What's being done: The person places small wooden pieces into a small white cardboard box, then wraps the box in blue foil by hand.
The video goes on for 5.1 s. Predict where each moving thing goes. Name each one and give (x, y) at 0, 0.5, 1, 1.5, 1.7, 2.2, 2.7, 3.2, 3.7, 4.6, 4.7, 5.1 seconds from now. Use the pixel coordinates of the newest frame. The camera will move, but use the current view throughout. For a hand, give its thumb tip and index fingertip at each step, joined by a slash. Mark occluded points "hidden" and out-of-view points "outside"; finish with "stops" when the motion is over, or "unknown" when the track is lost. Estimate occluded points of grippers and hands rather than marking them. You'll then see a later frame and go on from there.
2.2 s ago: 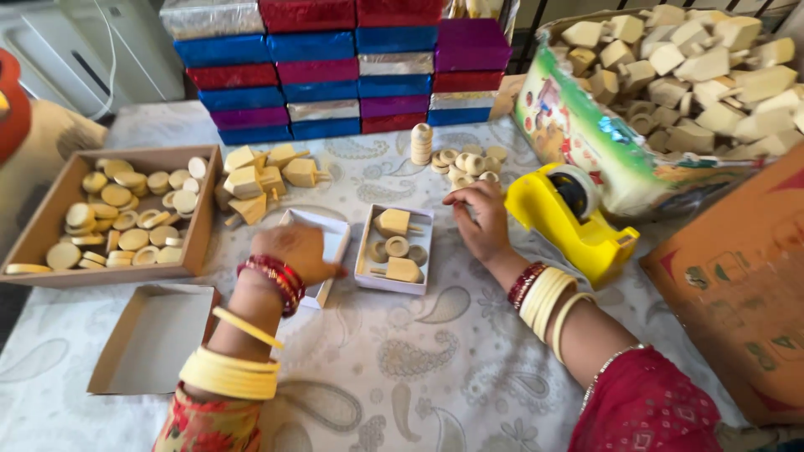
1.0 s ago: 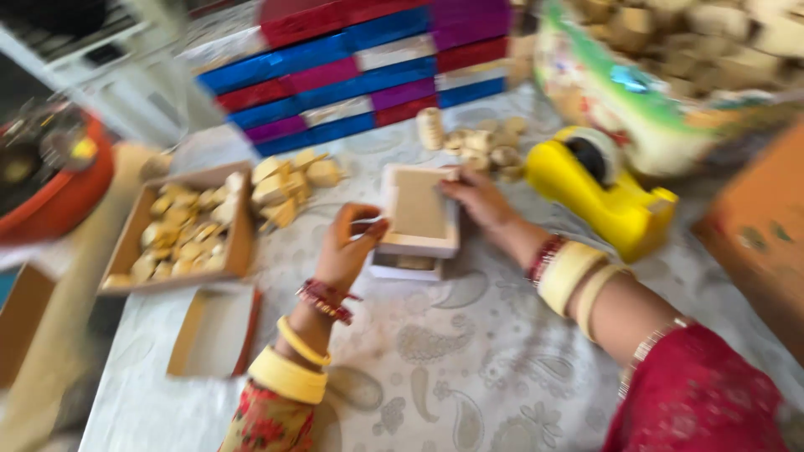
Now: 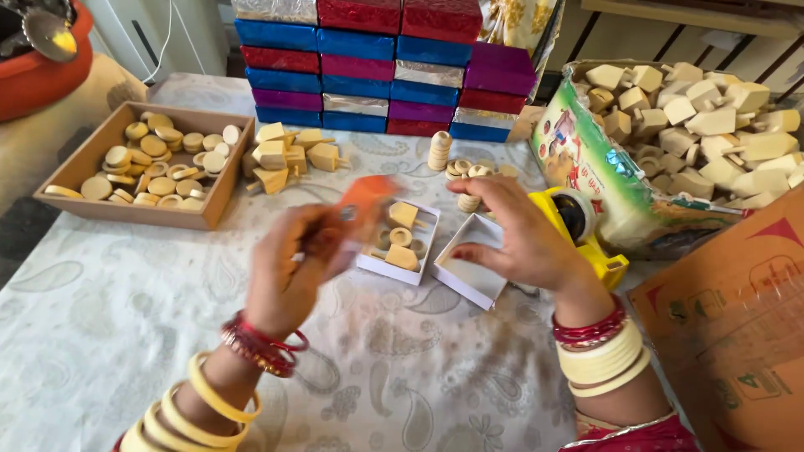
empty white cardboard box tray: (475, 261) (420, 235) (420, 235) (420, 235) (420, 235) (460, 247) (484, 229) (424, 210) (431, 217) stops
orange and red printed box lid: (357, 220) (409, 196) (410, 228) (404, 232) (405, 230) (413, 222) (400, 213) (375, 267) (346, 274) (352, 262) (349, 268) (341, 269)
white cardboard box holding wooden pieces: (400, 241) (400, 241) (400, 241) (396, 275) hidden hidden hidden hidden hidden hidden hidden hidden
small white cloth rag: (525, 288) (525, 288) (525, 288) (525, 288) (525, 288) (525, 288) (525, 288) (525, 288) (511, 283) (261, 292) (289, 301) (265, 277)
left hand: (324, 240)/(330, 210) (404, 186)/(392, 166) (399, 209)/(402, 196) (400, 237)/(400, 200) (398, 243)/(398, 202) (422, 279)/(432, 220) (382, 272)/(390, 222) (332, 312)/(349, 270) (334, 324)/(331, 231) (327, 315)/(324, 219) stops
right hand: (450, 257)/(450, 196) (447, 205)/(449, 173) (430, 236)/(428, 207) (411, 289)/(396, 251) (420, 274)/(403, 252) (474, 230)/(476, 207) (472, 273)/(465, 271) (455, 239)/(448, 224) (518, 264)/(508, 257) (316, 363)/(304, 293) (346, 359)/(336, 297) (318, 330)/(316, 260)

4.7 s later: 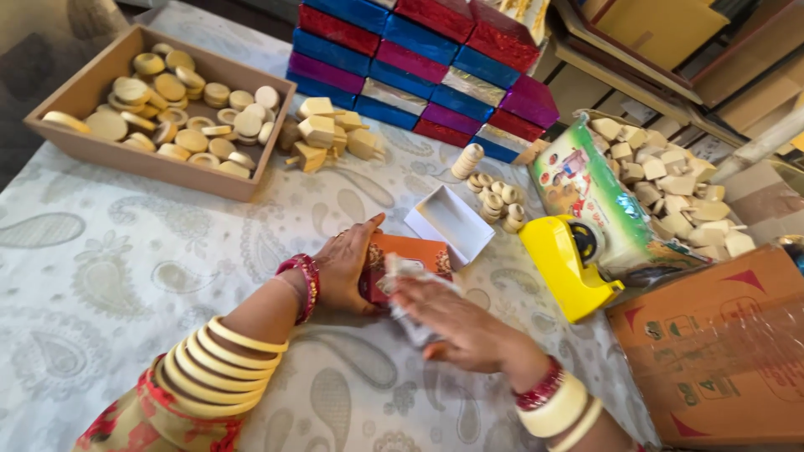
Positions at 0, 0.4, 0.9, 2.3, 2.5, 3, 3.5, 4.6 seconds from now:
orange and red printed box lid: (407, 266) (406, 266) (383, 274) (397, 283) (405, 276) (405, 284) (422, 304) (393, 243)
small white cloth rag: (415, 295) (391, 268) (398, 247) (398, 262) (421, 255) (442, 273) (449, 248) (462, 244)
left hand: (373, 312)/(380, 213) (380, 314)/(382, 216) (376, 314)/(383, 214) (379, 316)/(384, 238) (379, 320)/(389, 250) (386, 343)/(384, 272) (398, 335)/(430, 280) (392, 286)/(374, 251)
right hand: (425, 357)/(398, 294) (378, 327)/(372, 253) (387, 283)/(391, 225) (393, 257)/(386, 232) (417, 254)/(409, 232) (436, 267)/(434, 242) (436, 259)/(425, 241) (434, 274)/(446, 243)

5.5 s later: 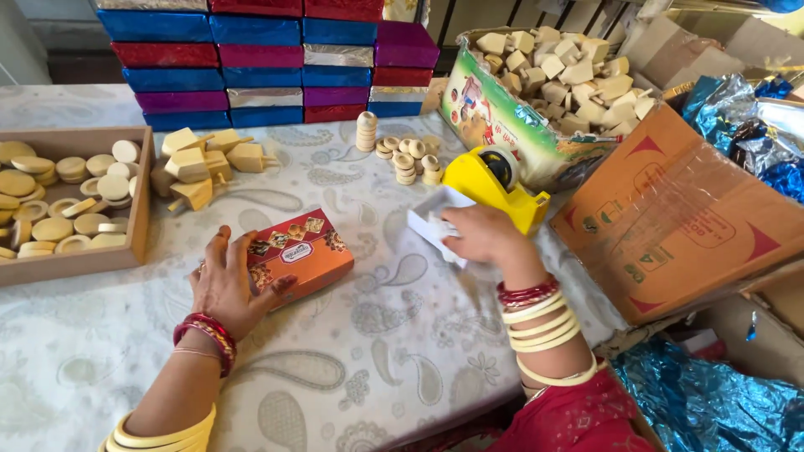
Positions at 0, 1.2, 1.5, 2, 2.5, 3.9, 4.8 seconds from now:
empty white cardboard box tray: (440, 221) (474, 218) stops
orange and red printed box lid: (297, 257) (318, 250) (313, 249) (358, 245) stops
small white cloth rag: (446, 235) (449, 208) (452, 206) (475, 210) stops
blue and silver foil sheet: (779, 119) (779, 119) (779, 119) (779, 119) (769, 119) outside outside
left hand: (289, 281)/(249, 233) (292, 292)/(253, 225) (287, 289)/(250, 218) (279, 260)/(244, 215) (222, 229)/(207, 212) unknown
right hand: (444, 239)/(443, 216) (461, 219)/(453, 206) (451, 212)/(447, 197) outside (774, 156)/(775, 155) (796, 100)/(799, 91) (770, 174)/(770, 166)

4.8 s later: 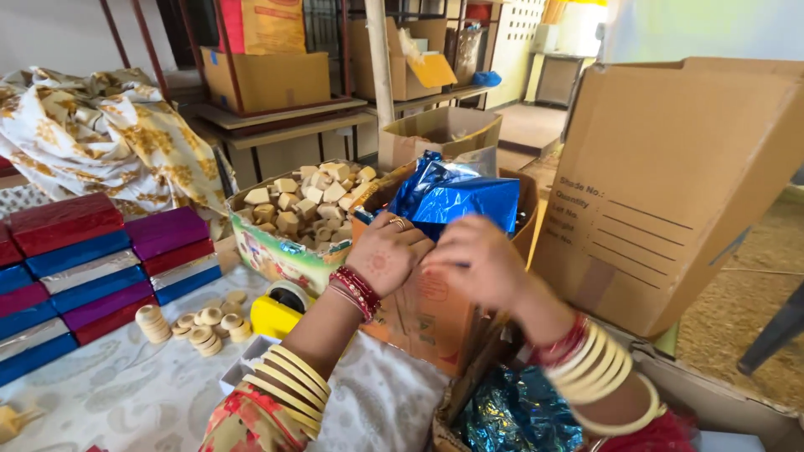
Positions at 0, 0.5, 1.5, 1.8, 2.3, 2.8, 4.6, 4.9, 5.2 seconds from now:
blue and silver foil sheet: (462, 201) (443, 195) (367, 100) (398, 62) (251, 88) (311, 276) outside outside outside
left hand: (421, 255)/(426, 251) (394, 178)/(410, 178) (186, 31)/(185, 39) (215, 51)/(218, 40) (79, 103)/(78, 100) (192, 218)/(200, 221) outside outside outside
right hand: (437, 261)/(434, 255) (490, 207)/(474, 197) (466, 183)/(467, 155) (373, 182)/(393, 143) (530, 188)/(517, 178) (518, 230)/(524, 221) (424, 312)/(400, 296) outside outside

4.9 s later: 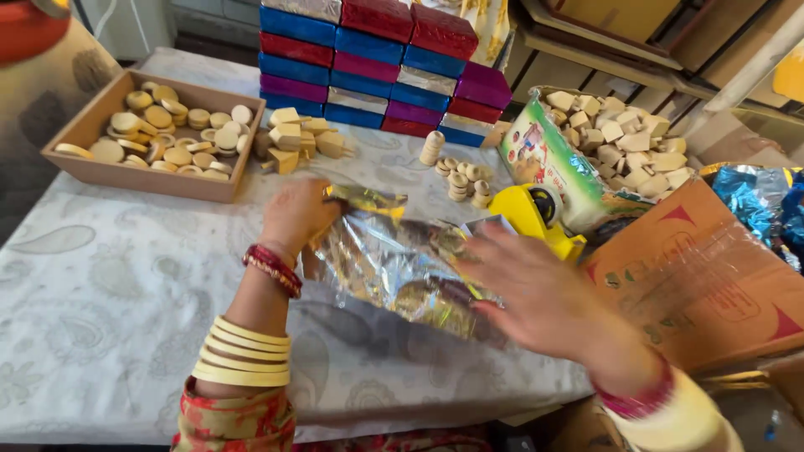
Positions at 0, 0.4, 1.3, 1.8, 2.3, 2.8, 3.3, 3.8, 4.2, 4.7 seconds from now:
orange and red printed box lid: (368, 208) (368, 208) (319, 206) (302, 211) stops
blue and silver foil sheet: (396, 266) (392, 313) (397, 325) (423, 302) (414, 253) (413, 246) (409, 237) (401, 229) (402, 236) (404, 266)
left hand: (339, 205)/(330, 198) (323, 213)/(315, 190) (316, 244)/(299, 195) (416, 345)/(422, 308) (426, 321)/(434, 285) (389, 304)/(395, 281) (404, 298)/(410, 283) (381, 257)/(385, 249) (382, 265)/(399, 272) (397, 328)/(396, 259)
right hand: (481, 309)/(460, 261) (405, 356)/(388, 311) (430, 268)/(430, 249) (435, 252)/(441, 244) (470, 227)/(476, 211) (469, 234)/(477, 215) (447, 289)/(449, 258) (464, 252)/(455, 240) (479, 276)/(467, 269) (433, 298)/(423, 265)

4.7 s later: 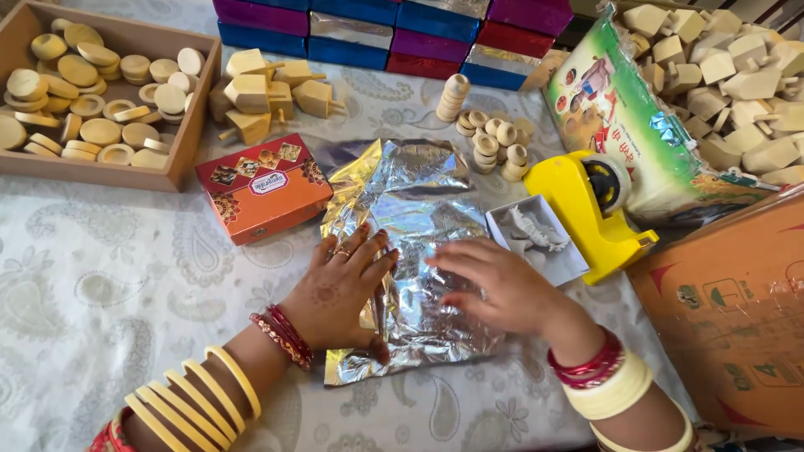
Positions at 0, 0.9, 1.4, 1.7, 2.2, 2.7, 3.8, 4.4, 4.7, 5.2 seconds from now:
orange and red printed box lid: (265, 187) (277, 179) (303, 138) (425, 236) (469, 287) (428, 272) (391, 214) (403, 203) (402, 204) (373, 225)
white cardboard box holding wooden pieces: hidden hidden hidden hidden hidden (408, 333) (439, 235) (453, 231) (446, 234) (423, 234)
blue and silver foil sheet: (408, 257) (398, 260) (404, 264) (401, 306) (403, 214) (404, 298) (418, 311) (421, 306) (400, 277) (415, 272)
left hand: (395, 351)/(396, 253) (284, 234)/(254, 152) (321, 211)/(252, 127) (401, 285)/(389, 196) (438, 351)/(430, 240) (410, 329)/(406, 246) (345, 247)/(339, 237) (354, 262)/(366, 233) (335, 234)/(330, 222) (338, 239)/(329, 213)
right hand: (443, 316)/(431, 265) (430, 361)/(400, 327) (439, 363)/(406, 330) (430, 369)/(408, 346) (427, 382)/(383, 344) (443, 347)/(445, 328) (477, 243)/(482, 203) (505, 225)/(496, 196) (497, 233)/(496, 198) (463, 224)/(457, 204)

